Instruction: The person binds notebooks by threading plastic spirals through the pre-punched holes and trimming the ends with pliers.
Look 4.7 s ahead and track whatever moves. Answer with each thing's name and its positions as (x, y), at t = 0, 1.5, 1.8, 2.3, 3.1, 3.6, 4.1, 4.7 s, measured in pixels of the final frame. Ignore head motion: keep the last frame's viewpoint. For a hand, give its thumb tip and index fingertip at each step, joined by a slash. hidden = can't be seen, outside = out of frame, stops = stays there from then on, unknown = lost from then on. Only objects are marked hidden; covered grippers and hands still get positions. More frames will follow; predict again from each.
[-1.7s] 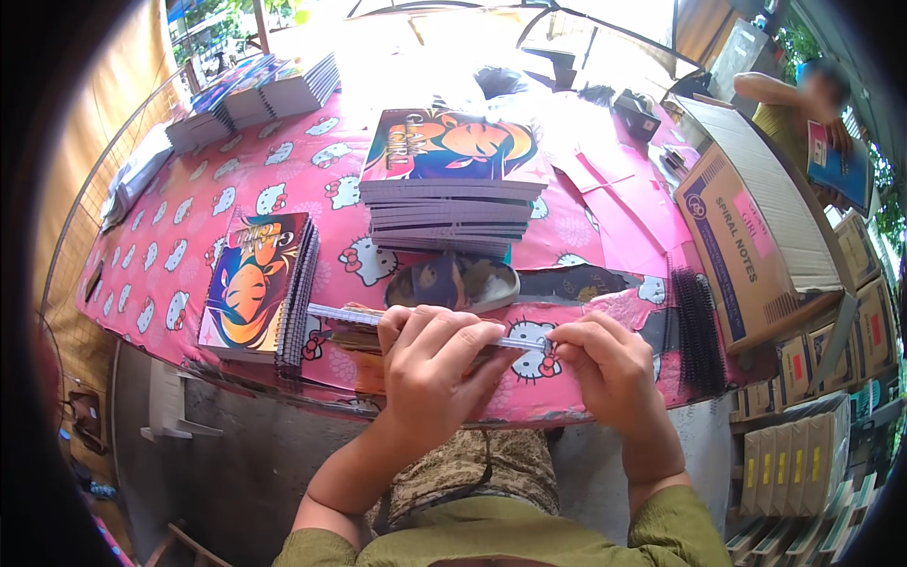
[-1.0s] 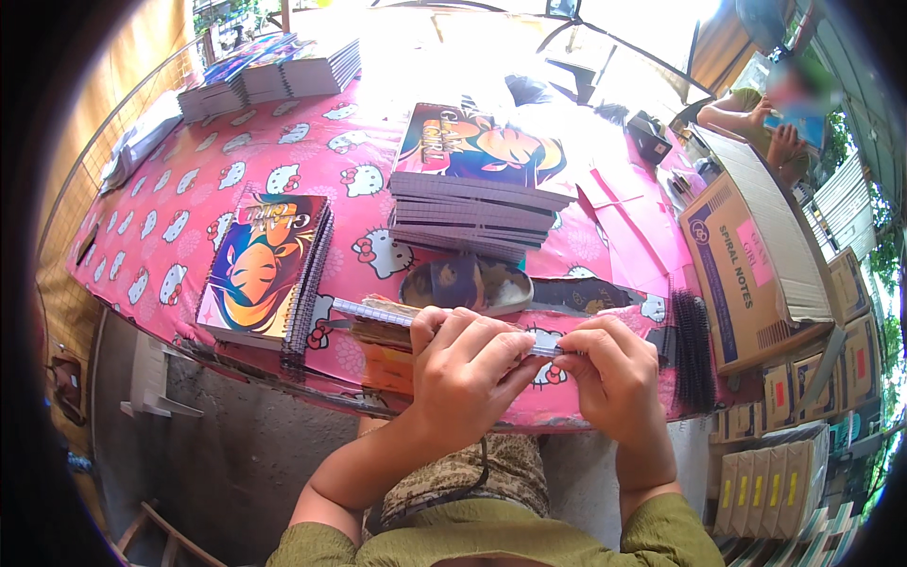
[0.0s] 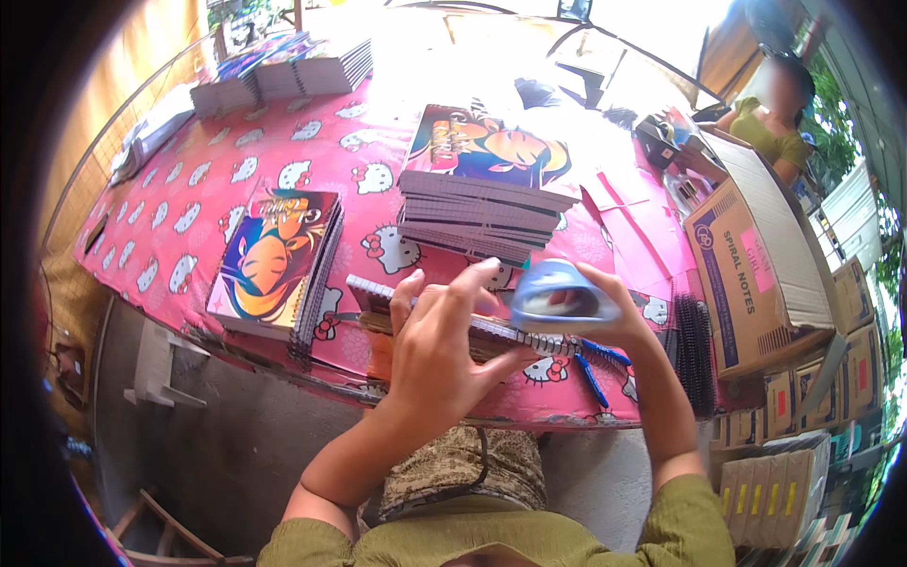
Glam Girl notebook: (461, 323) (449, 327) (449, 325) (458, 323) (464, 331) (322, 215) (414, 315) (407, 307)
small blue shoe: (563, 298) (445, 241) (422, 242) (501, 285) (513, 288) stops
blue-handled pliers: (592, 366) (592, 366) (592, 366) (592, 366) (583, 363) (578, 361) (522, 430) (499, 440)
black plastic spiral: (574, 347) (506, 313) (484, 322) (471, 311) (470, 324) (320, 211) (488, 335) (483, 326)
left hand: (529, 351)/(499, 303) (361, 299)/(346, 266) (347, 303)/(339, 268) (348, 292)/(346, 279) (337, 302)/(350, 289) (269, 347)/(244, 317) (466, 406)/(460, 396) (428, 383)/(429, 374)
right hand: (567, 322)/(561, 290) (450, 287)/(441, 237) (418, 294)/(410, 246) (526, 314)/(521, 288) (575, 346)/(574, 343) (570, 372)/(598, 340) (515, 451)/(527, 399) (523, 438)/(500, 419)

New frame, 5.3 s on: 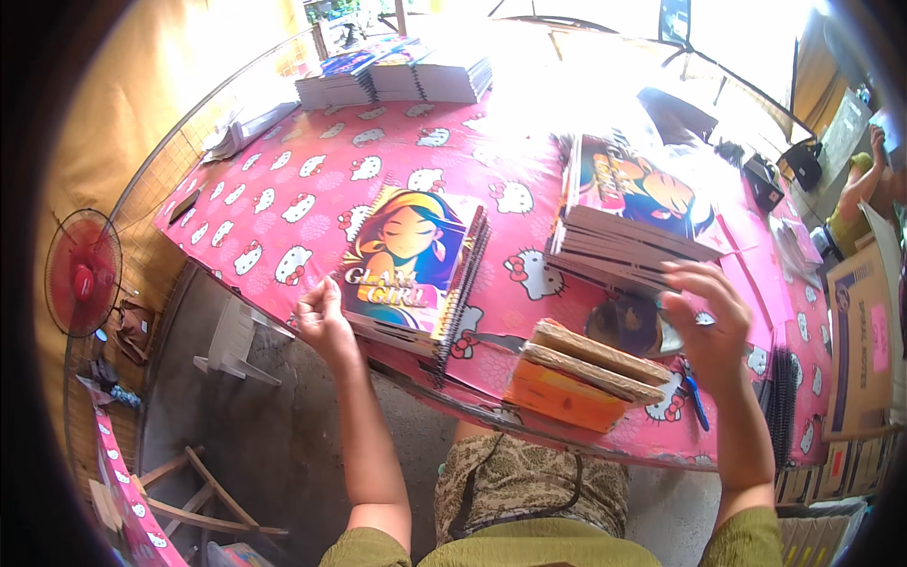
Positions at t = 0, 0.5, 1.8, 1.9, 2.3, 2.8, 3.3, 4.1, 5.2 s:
Glam Girl notebook: (641, 191) (641, 191) (631, 366) (608, 358) (639, 364) (639, 364) (616, 359) (607, 364) (610, 366)
black plastic spiral: hidden hidden hidden hidden hidden (759, 365) (777, 368) (707, 390) (704, 397)
left hand: (326, 281)/(325, 284) (342, 281)/(340, 266) (580, 362)/(527, 286) (572, 363)/(481, 271) (570, 362)/(483, 279) (678, 394)/(695, 327) (687, 402)/(683, 381) (688, 403)/(680, 386) (694, 403)/(683, 391)
right hand: (660, 301)/(673, 282) (713, 193)/(733, 188) (629, 401)/(644, 377) (620, 407)/(646, 374) (745, 364)/(770, 350) (779, 356)/(787, 356) (765, 349)/(772, 334) (699, 390)/(702, 379) (704, 395)/(703, 387)

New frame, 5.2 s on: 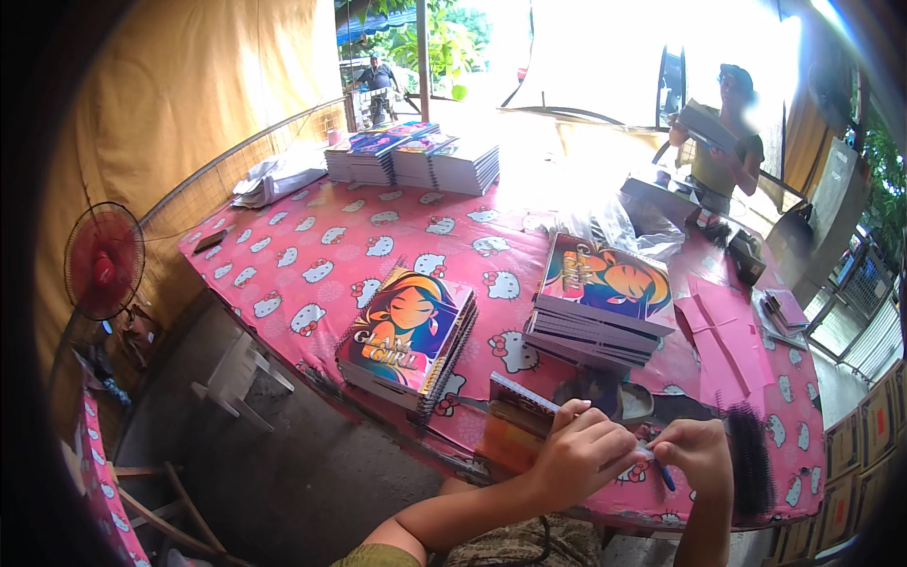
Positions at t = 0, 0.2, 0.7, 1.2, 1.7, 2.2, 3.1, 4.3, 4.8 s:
small blue shoe: (605, 397) (605, 397) (605, 397) (605, 397) (605, 397) (598, 391) (651, 410) (596, 379) (555, 358)
black plastic spiral: (655, 452) (652, 452) (651, 450) (655, 447) (647, 448) (665, 453) (662, 456) (614, 431) (584, 410)
left hand: (641, 455)/(630, 445) (640, 454)/(630, 443) (640, 450)/(633, 433) (616, 446)/(626, 432) (614, 445)/(625, 431) (617, 450)/(625, 423) (587, 434)/(578, 409) (539, 406)/(514, 365) (508, 394)/(502, 363)
right hand: (653, 449)/(654, 444) (648, 461)/(652, 449) (648, 454)/(655, 436) (650, 454)/(666, 434) (644, 446)/(654, 439) (628, 423)/(632, 393) (635, 423)/(645, 398) (591, 394)/(593, 369) (571, 381)/(570, 347)

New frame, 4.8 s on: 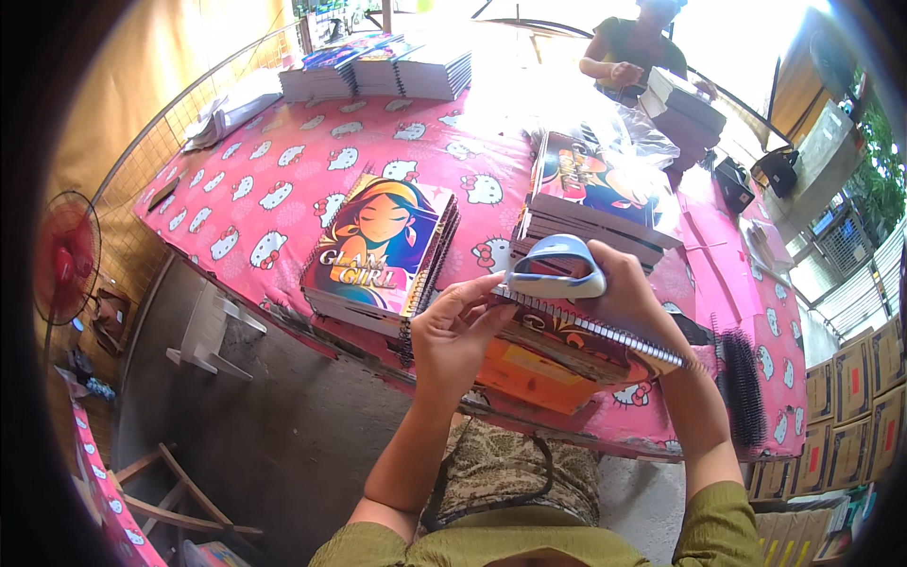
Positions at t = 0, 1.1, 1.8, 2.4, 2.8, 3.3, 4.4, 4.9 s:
Glam Girl notebook: (584, 340) (533, 310) (534, 310) (405, 176) (383, 250) (382, 255) (376, 244) (376, 244)
Glam Girl notebook: (602, 184) (602, 184) (602, 184) (602, 184) (602, 184) (602, 184) (594, 381) (541, 338)
small blue shoe: (557, 268) (592, 311) stops
blue-handled pliers: hidden (625, 424) (657, 395) hidden hidden hidden (677, 402) (677, 402)
black plastic spiral: (595, 329) (592, 332) (606, 328) (500, 233) (436, 292) (437, 287) (424, 262) (424, 262)
left hand: (507, 311)/(499, 274) (563, 405)/(571, 395) (575, 405)/(583, 394) (265, 302)/(264, 279) (276, 290)/(306, 277) (276, 305)/(304, 272) (572, 359)/(582, 339) (530, 351)/(450, 267)
right hand: (574, 294)/(571, 256) (627, 441)/(643, 397) (653, 416)/(674, 384) (497, 113)/(497, 97) (441, 192)/(440, 192) (438, 218)/(442, 255) (655, 383)/(663, 366) (592, 399)/(627, 349)

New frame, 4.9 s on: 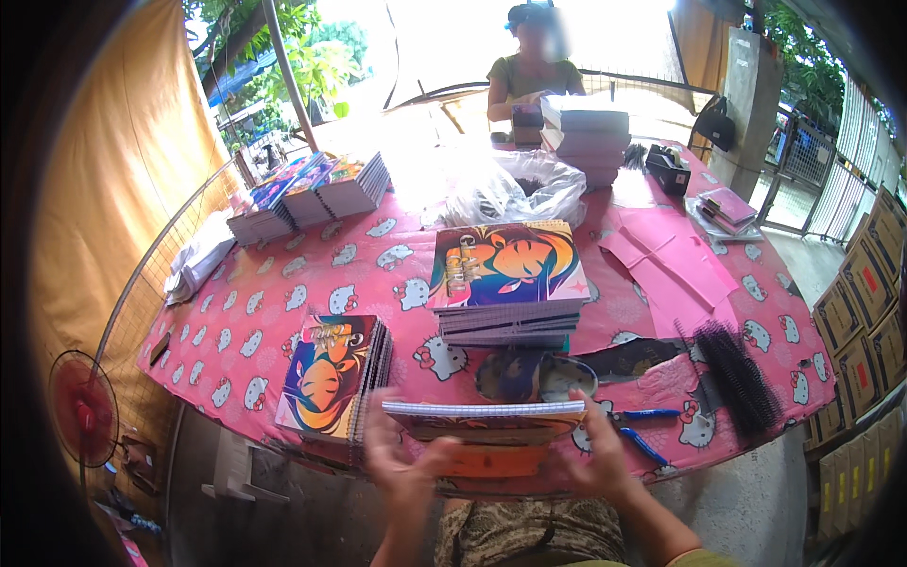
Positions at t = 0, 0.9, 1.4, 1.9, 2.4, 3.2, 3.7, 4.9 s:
Glam Girl notebook: (485, 418) (488, 405) (487, 431) (490, 435) (491, 415) (498, 421) (497, 414) (512, 400)
small blue shoe: (536, 377) (536, 377) (536, 377) (536, 377) (536, 377) (536, 377) (631, 324) (542, 341)
black plastic spiral: hidden (627, 388) (604, 423) (592, 447) (605, 413) (618, 431) (606, 425) (543, 400)
left hand: (456, 440)/(376, 387) (565, 413)/(560, 397) (561, 452)/(562, 435) (560, 464)/(558, 447) (565, 428)/(552, 407) (566, 439)/(554, 422) (565, 431)/(537, 420) (495, 408)/(450, 374)
right hand: (557, 455)/(572, 401) (628, 402)/(620, 382) (612, 433)/(600, 413) (602, 452)/(590, 443) (597, 425)/(602, 398) (606, 390)/(601, 365) (609, 347)/(608, 338) (553, 379)/(539, 353)

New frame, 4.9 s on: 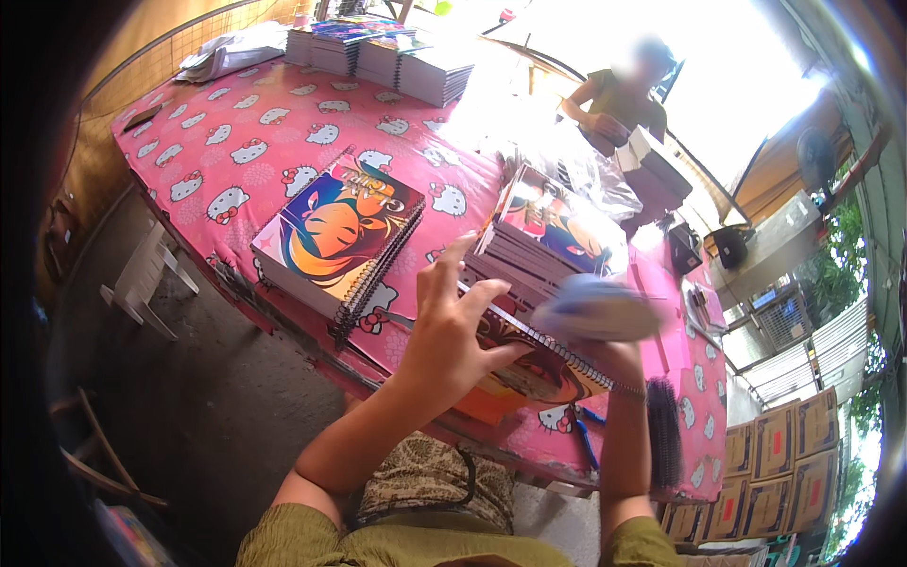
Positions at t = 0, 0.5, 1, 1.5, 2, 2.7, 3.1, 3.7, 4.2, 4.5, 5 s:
Glam Girl notebook: (524, 347) (529, 351) (537, 350) (525, 365) (495, 307) (459, 326) (456, 327) (372, 197) (371, 217) stops
Glam Girl notebook: (560, 227) (560, 227) (560, 227) (560, 227) (560, 227) (560, 227) (560, 227) (560, 227) (560, 227) (612, 256) (574, 358)
small blue shoe: (599, 310) (592, 288) (538, 309) (531, 330) stops
blue-handled pliers: (585, 431) (585, 431) (585, 431) (585, 431) (585, 431) (579, 425) (530, 451) (605, 402) (597, 417) (597, 417) hidden
black plastic spiral: (574, 360) (554, 345) (543, 338) (539, 352) (583, 326) (523, 360) (524, 356) (308, 138) (334, 181) stops
left hand: (517, 346)/(502, 292) (476, 320)/(459, 278) (464, 314)/(459, 285) (473, 312)/(468, 290) (373, 518)/(309, 436) (500, 426)/(501, 416) (494, 426)/(503, 416) (247, 215)/(230, 232) (249, 217)/(248, 210) (271, 215)/(268, 185) (489, 331)/(493, 308)
right hand: (569, 347)/(568, 319) (537, 327)/(538, 294) (547, 347)/(555, 314) (541, 540)/(540, 548) (529, 542)/(530, 551) (569, 439)/(588, 415) (512, 469)/(541, 429) (590, 413)/(606, 400) (633, 260)/(624, 269) (645, 282)/(646, 289) (564, 391)/(577, 389)

